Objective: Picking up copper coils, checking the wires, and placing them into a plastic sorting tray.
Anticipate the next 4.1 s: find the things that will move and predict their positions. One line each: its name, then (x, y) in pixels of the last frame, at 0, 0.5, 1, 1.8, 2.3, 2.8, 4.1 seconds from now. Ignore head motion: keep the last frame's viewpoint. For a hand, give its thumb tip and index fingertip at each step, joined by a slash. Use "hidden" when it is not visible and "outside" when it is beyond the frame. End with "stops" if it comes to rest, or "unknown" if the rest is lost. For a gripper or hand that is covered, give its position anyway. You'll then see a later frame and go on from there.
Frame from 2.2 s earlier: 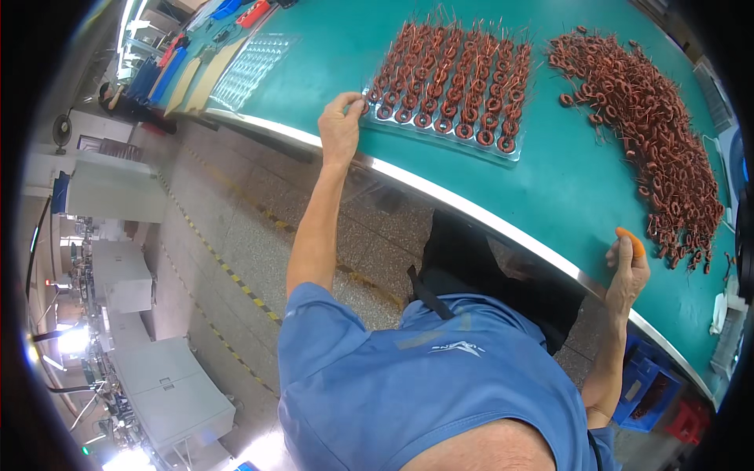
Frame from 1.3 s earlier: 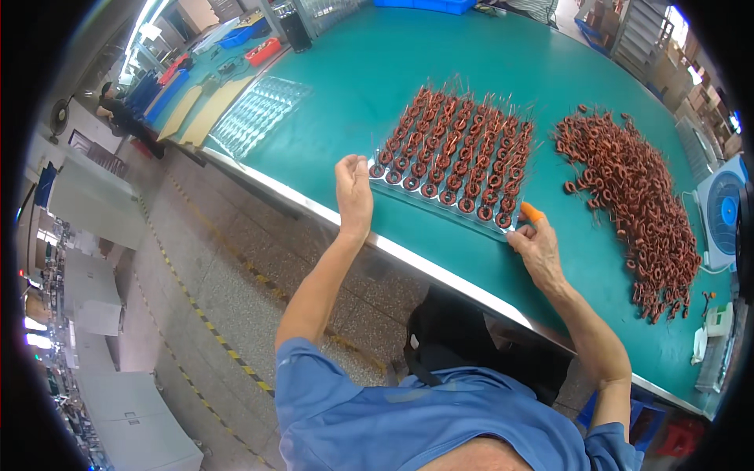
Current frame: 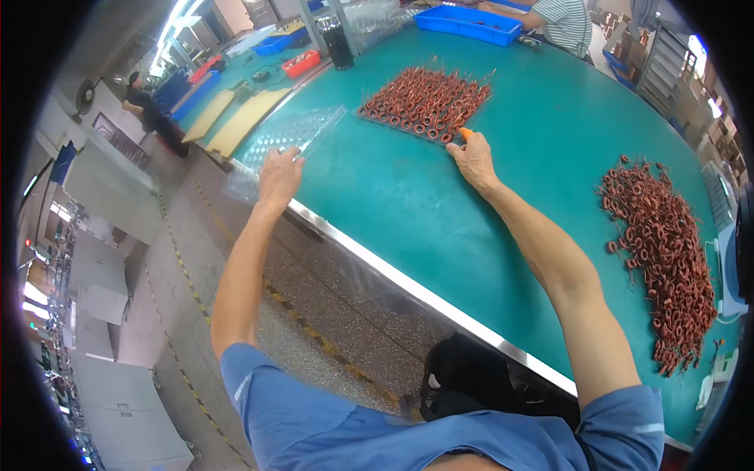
clear plastic tray full of copper coils: (425, 102) (452, 107) (452, 107) (437, 98) (430, 107) (407, 110) (407, 110)
clear plastic sorting tray, mostly empty: (283, 147) (439, 238) (529, 261) (523, 257) (523, 257) (523, 257) (520, 266)
left hand: (301, 161)/(296, 152) (482, 298)/(474, 276) (560, 268)/(558, 255) (421, 142)/(417, 125) (410, 145)/(407, 131) (433, 204)/(437, 176) (507, 353)/(523, 299)
right hand: (447, 146)/(461, 133) (540, 229)/(535, 218) (596, 291)/(612, 267) (599, 296)/(609, 270) (600, 300)/(607, 276) (605, 295)/(617, 273) (633, 243)/(632, 240)

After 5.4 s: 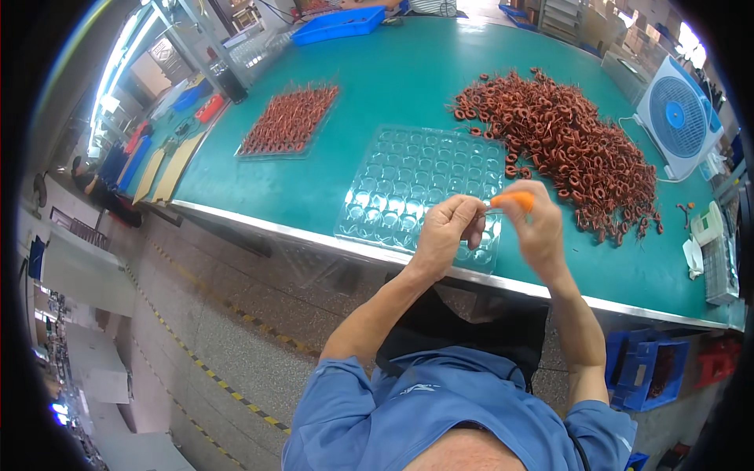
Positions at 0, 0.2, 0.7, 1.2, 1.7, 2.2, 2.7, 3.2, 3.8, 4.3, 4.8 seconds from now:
copper coil with wire leads: (474, 215) (474, 208) (466, 206) (446, 217) (457, 215) (474, 215) (462, 223) (496, 219) (483, 228) (464, 212) (460, 222)
left hand: (475, 201)/(488, 210) (469, 204)/(480, 202) (466, 211)/(471, 196) (444, 190)/(454, 219) (462, 213)/(467, 213) (482, 210)/(491, 214) (475, 227)/(479, 218) (499, 234)/(495, 216) (476, 241)/(473, 234) (465, 217)/(475, 203) (468, 218)/(474, 208)
right hand: (501, 205)/(502, 200) (509, 191)/(495, 193) (509, 205)/(497, 211) (494, 203)/(477, 204) (501, 206)/(484, 218) (544, 214)/(518, 208) (527, 200)/(506, 207) (516, 207)/(501, 221) (495, 222)/(490, 231) (492, 206)/(487, 213) (503, 197)/(482, 193)

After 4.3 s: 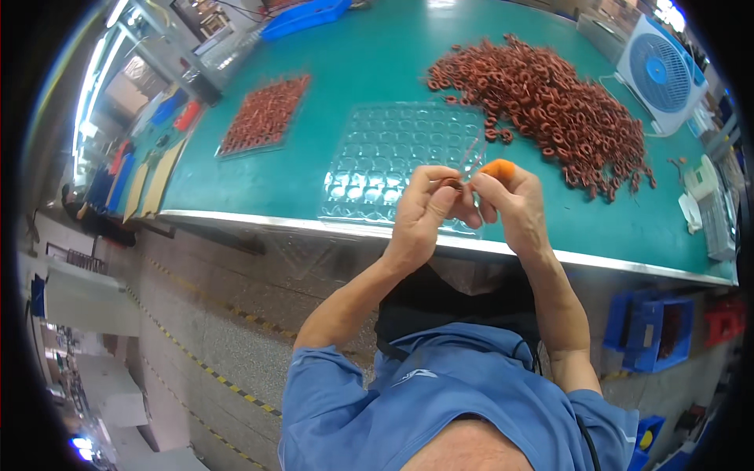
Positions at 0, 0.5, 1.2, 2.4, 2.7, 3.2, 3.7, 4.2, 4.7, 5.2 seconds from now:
copper coil with wire leads: (450, 186) (448, 197) (427, 144) (365, 112) stops
copper coil with wire leads: hidden hidden hidden hidden (530, 126) (496, 152) (495, 197) (490, 201) (480, 200) (458, 196)
left hand: (449, 188)/(460, 173) (454, 190)/(460, 180) (437, 200)/(419, 170) (425, 215)/(426, 203) (419, 211)/(421, 201) (495, 184)/(481, 147) (502, 206)/(501, 192) (492, 197)/(494, 178) (484, 198)/(488, 198) (472, 205)/(472, 188)
right hand: (478, 175)/(474, 183) (488, 164)/(467, 164) (437, 125)/(432, 121) (540, 144)/(530, 133) (532, 124)/(536, 123) (525, 148)/(524, 146) (502, 181)/(498, 181) (497, 208)/(499, 201) (504, 173)/(491, 175) (488, 181)/(471, 187)

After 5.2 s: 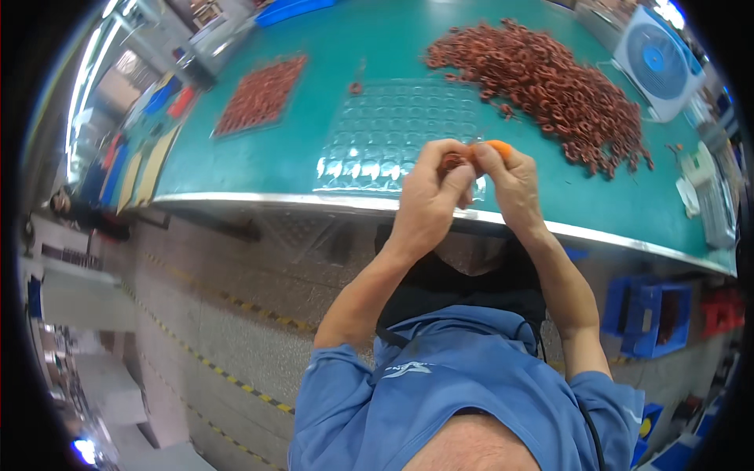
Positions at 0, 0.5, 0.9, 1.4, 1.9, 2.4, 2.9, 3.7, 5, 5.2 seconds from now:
copper coil with wire leads: (452, 162) (458, 186) (467, 192) (456, 182) (452, 178) (433, 184) (395, 139) (372, 88) stops
left hand: (467, 169)/(466, 153) (452, 175)/(468, 180) (472, 187)/(480, 183) (459, 183)/(451, 166) (450, 185)/(457, 165) (441, 181)/(440, 173) (407, 154)/(383, 132) (407, 163)/(401, 152) (492, 186)/(487, 176) (481, 178)/(479, 170)
right hand: (482, 145)/(466, 153) (484, 155)/(478, 166) (499, 171)/(487, 172) (476, 167)/(469, 185) (477, 165)/(474, 181) (452, 167)/(450, 156) (401, 125)/(406, 95) (430, 54)/(432, 42) (505, 176)/(504, 173) (495, 190)/(505, 191)

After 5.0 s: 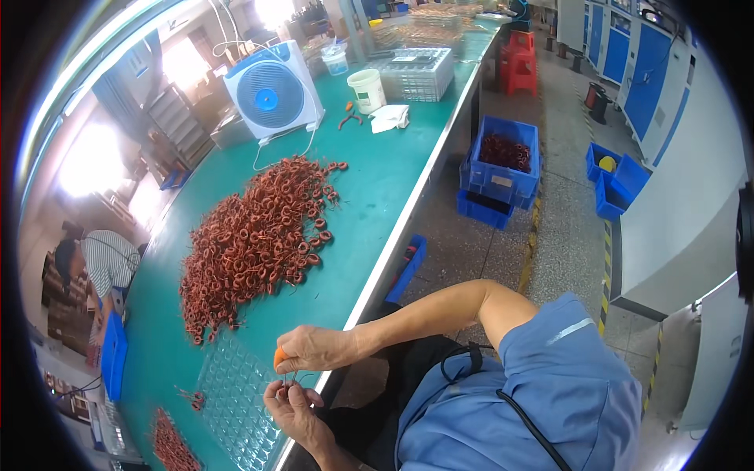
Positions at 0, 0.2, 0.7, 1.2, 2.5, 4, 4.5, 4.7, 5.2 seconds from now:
copper coil with wire leads: (285, 392) (281, 393) (277, 392) (280, 393) (294, 391) (285, 406) (296, 396) (295, 401) (264, 412)
left hand: (287, 385)/(281, 380) (282, 384)/(278, 378) (267, 391)/(273, 389) (284, 386)/(276, 380) (293, 393)/(303, 385) (287, 409)/(283, 396) (289, 399)/(288, 385) (286, 404)/(288, 393) (259, 413)/(258, 407)
right hand: (280, 374)/(283, 365) (290, 385)/(293, 378) (269, 368)/(276, 371) (279, 367)/(290, 378) (284, 371)/(285, 369) (286, 381)/(299, 385) (286, 382)/(287, 383) (282, 387)/(285, 387) (247, 406)/(242, 399)

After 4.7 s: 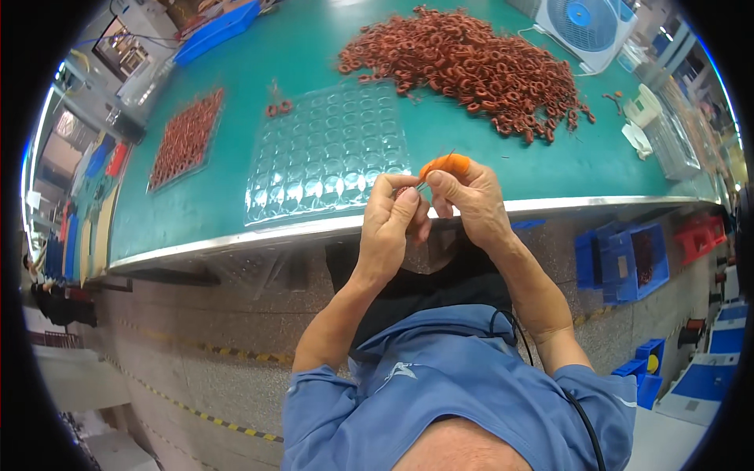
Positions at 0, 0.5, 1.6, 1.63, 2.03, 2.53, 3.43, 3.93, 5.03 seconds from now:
copper coil with wire leads: (406, 195) (357, 172) (300, 100) stops
copper coil with wire leads: hidden hidden hidden hidden (350, 69) (344, 162) (379, 151) (391, 152) (394, 168)
left hand: (410, 189)/(418, 183) (358, 167)/(359, 161) (358, 176)/(352, 167) (358, 176)/(352, 166) (351, 172)/(344, 161) (347, 163)/(352, 155) (386, 147)/(382, 132) (382, 147)/(388, 146) (405, 168)/(402, 152)
right hand: (432, 174)/(423, 177) (364, 150)/(363, 140) (363, 77)/(359, 72) (364, 76)/(360, 69) (348, 60)/(343, 52) (361, 140)/(355, 133) (395, 155)/(403, 155) (409, 160)/(421, 155) (444, 142)/(427, 166)

